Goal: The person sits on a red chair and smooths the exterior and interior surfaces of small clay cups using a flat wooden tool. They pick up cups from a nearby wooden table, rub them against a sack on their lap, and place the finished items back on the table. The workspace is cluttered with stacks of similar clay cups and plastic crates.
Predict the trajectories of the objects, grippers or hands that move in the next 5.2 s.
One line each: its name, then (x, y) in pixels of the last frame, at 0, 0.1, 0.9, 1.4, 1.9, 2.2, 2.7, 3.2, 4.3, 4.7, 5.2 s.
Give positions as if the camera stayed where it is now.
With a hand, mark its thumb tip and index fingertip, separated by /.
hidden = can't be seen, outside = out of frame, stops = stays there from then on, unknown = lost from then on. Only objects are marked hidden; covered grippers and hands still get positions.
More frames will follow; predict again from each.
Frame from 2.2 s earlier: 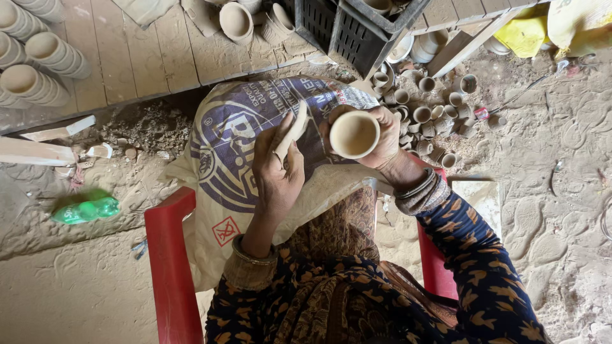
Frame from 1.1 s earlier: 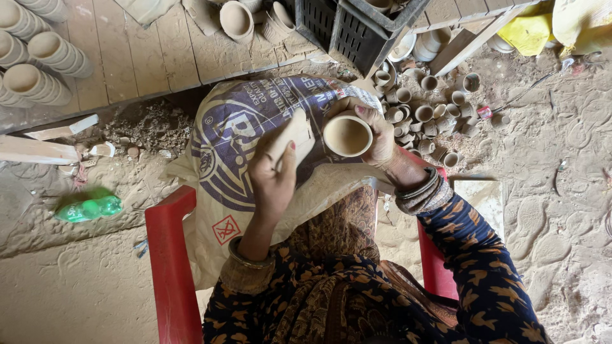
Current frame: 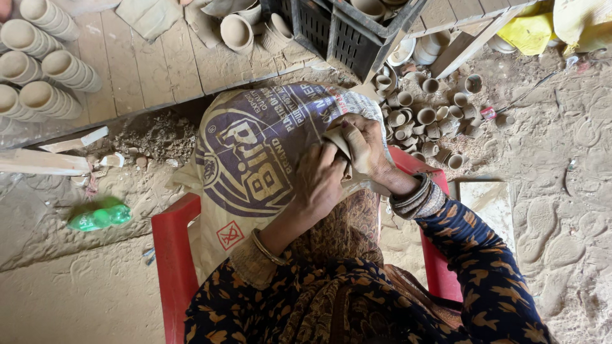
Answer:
small clay cup: (344, 143) (344, 146) (341, 150) (344, 145) (354, 138) (352, 143) (351, 139) (347, 143) (356, 143) (353, 139) (369, 133)
flat beige sanding sheet: (343, 161) (338, 166) (340, 165) (330, 164) (299, 159) (314, 147) (320, 142) (341, 159) (338, 157) (328, 150) (293, 152)
left hand: (337, 167)/(336, 161) (344, 173)/(343, 172) (336, 171)/(336, 165) (331, 181)/(337, 172) (306, 164)/(307, 157) (346, 165)/(344, 143) (352, 166)/(355, 149) (347, 155)/(343, 147) (353, 157)/(352, 152) (347, 160)/(350, 148) (293, 150)/(296, 140)
right hand: (349, 127)/(330, 132) (350, 130)/(334, 131) (342, 133)/(334, 139) (341, 131)/(331, 125) (365, 111)/(337, 119) (361, 115)/(336, 121) (358, 117)/(343, 116) (352, 126)/(338, 129) (347, 130)/(353, 124) (352, 123)/(351, 116) (390, 105)/(355, 112)

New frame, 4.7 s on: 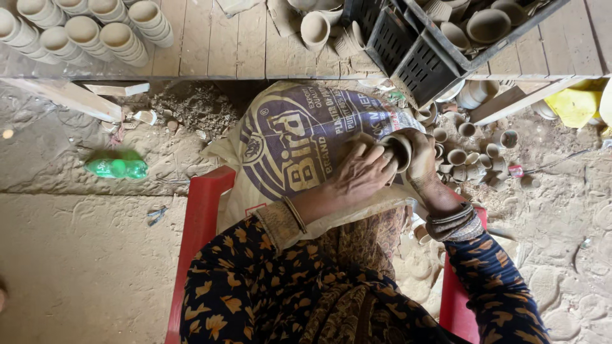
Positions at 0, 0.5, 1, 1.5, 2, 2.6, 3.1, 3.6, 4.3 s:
small clay cup: (396, 151) (419, 149) (411, 147) (397, 157) (402, 154) (409, 158) (415, 154) (408, 146) (374, 126)
flat beige sanding sheet: (371, 156) (344, 148) (348, 154) (376, 156) (392, 170) (401, 180) (411, 174) (405, 161) (364, 151)
left hand: (388, 170)/(395, 159) (345, 146)/(350, 137) (348, 159)/(355, 148) (402, 174)/(405, 162) (394, 168)/(411, 157) (412, 181)/(414, 173) (417, 180)/(420, 161) (409, 168)/(405, 148) (378, 146)/(372, 132)
right hand: (399, 135)/(399, 129) (448, 127)/(410, 125) (435, 126)/(408, 129) (409, 138)/(393, 137) (401, 142)/(402, 134) (400, 144)/(414, 137) (407, 149)/(427, 133) (399, 152)/(415, 125) (369, 108)/(370, 101)

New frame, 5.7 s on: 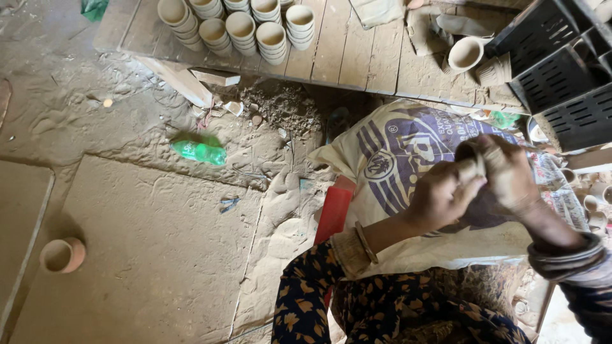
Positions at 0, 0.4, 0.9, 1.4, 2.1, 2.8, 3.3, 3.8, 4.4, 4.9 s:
small clay cup: (474, 157) (471, 170) (463, 188) (503, 198) (502, 188) (488, 194) (461, 210) (483, 219) (512, 191) (584, 162)
flat beige sanding sheet: (469, 171) (468, 183) (453, 194) (505, 185) (521, 163) (516, 167) (547, 212) (543, 220) (480, 180) (461, 145)
left hand: (484, 179)/(476, 177) (482, 182)/(481, 180) (469, 196)/(474, 192) (504, 192)/(524, 175) (525, 159)/(535, 147) (522, 155)/(530, 154) (567, 244)/(593, 213) (549, 194)/(559, 176) (467, 147)/(488, 150) (472, 143)/(494, 146)
right hand: (479, 147)/(473, 135) (482, 155)/(476, 144) (475, 170)/(458, 169) (530, 183)/(509, 169) (505, 179)/(496, 171) (491, 193)/(475, 189) (472, 215)/(459, 217) (492, 218)/(475, 216) (520, 182)/(507, 180) (527, 172)/(562, 151)

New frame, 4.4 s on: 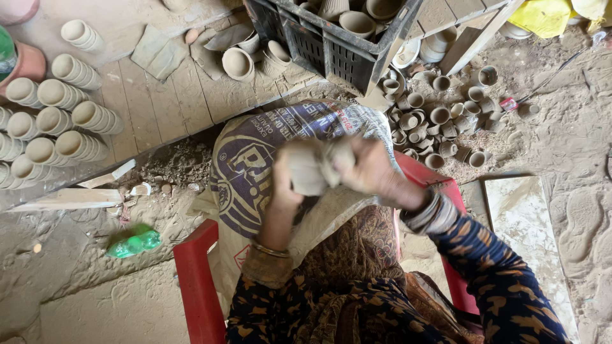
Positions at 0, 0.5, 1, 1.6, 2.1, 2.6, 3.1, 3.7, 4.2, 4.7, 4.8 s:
small clay cup: (339, 159) (380, 100) (326, 155) (370, 152) (366, 141) (364, 147) (357, 153) (351, 149) (347, 152) (352, 149) (351, 145)
flat beige sanding sheet: (306, 167) (268, 153) (311, 143) (280, 155) (303, 158) (316, 164) (338, 161) stops
left hand: (275, 150)/(298, 140) (277, 145)/(294, 137) (291, 145)/(304, 123) (260, 154)/(271, 135) (289, 158)/(298, 143) (317, 170)/(312, 150) (343, 165)/(333, 139) (364, 170)/(358, 146) (356, 171)/(353, 148) stops
right hand: (335, 151)/(336, 150) (350, 131)/(358, 102) (328, 153)/(322, 136) (375, 126)/(348, 148) (374, 114)/(348, 127) (371, 123)/(350, 131) (363, 131)/(341, 139) (349, 138)/(336, 141) (347, 141)/(335, 142) (361, 131)/(342, 137) (367, 127)/(342, 136)

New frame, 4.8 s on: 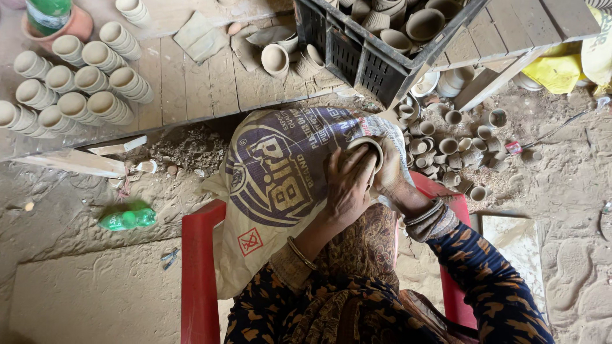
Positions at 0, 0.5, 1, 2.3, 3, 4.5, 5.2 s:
small clay cup: (365, 154) (369, 155) (372, 155) (373, 156) (390, 159) (363, 172) (381, 171)
flat beige sanding sheet: (357, 163) (360, 163) (362, 163) (363, 164) (314, 162) (347, 155) (314, 151)
left hand: (367, 178)/(371, 154) (370, 178)/(375, 158) (372, 178)/(378, 159) (375, 174)/(380, 164) (308, 172)/(322, 144) (368, 167)/(361, 139) (317, 158)/(318, 129)
right hand: (382, 139)/(358, 143) (387, 142)/(364, 143) (381, 142)/(367, 141) (383, 139)/(367, 141) (397, 132)/(369, 152) (360, 164)/(362, 156) (372, 175)/(360, 153)

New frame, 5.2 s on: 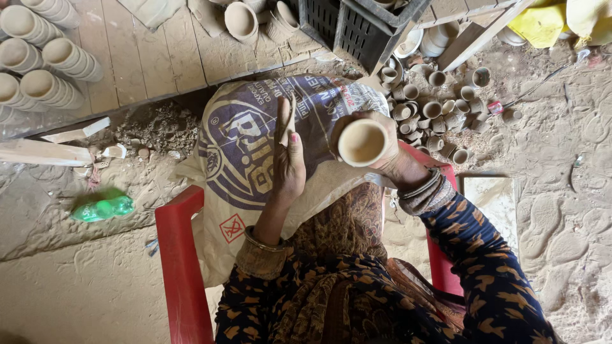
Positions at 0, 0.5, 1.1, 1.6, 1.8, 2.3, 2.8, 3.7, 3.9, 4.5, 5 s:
small clay cup: (362, 142) (343, 108) (316, 122) (312, 129) (318, 119) (330, 121) (335, 114) (323, 112) (332, 113) (334, 120) (319, 122)
flat beige sanding sheet: (288, 126) (307, 134) (300, 140) (293, 125) (287, 116) (311, 117) (325, 132) (281, 113) (317, 131) (324, 138) (273, 125)
left hand: (291, 134)/(291, 100) (288, 130)/(304, 111) (279, 131)/(292, 102) (275, 126)/(285, 98) (286, 136)/(285, 101) (318, 125)/(302, 93) (322, 128)/(304, 95) (264, 119)/(272, 79) (325, 128)/(310, 97) (329, 129)/(315, 104) (261, 126)/(278, 120)
right hand: (353, 148)/(339, 124) (363, 88)/(335, 93) (337, 120)/(328, 123) (319, 150)/(312, 132) (326, 139)/(319, 125) (333, 138)/(327, 131) (336, 136)/(333, 135) (336, 130)/(331, 121) (338, 132)/(331, 125) (342, 134)/(335, 135) (336, 133)/(330, 120)

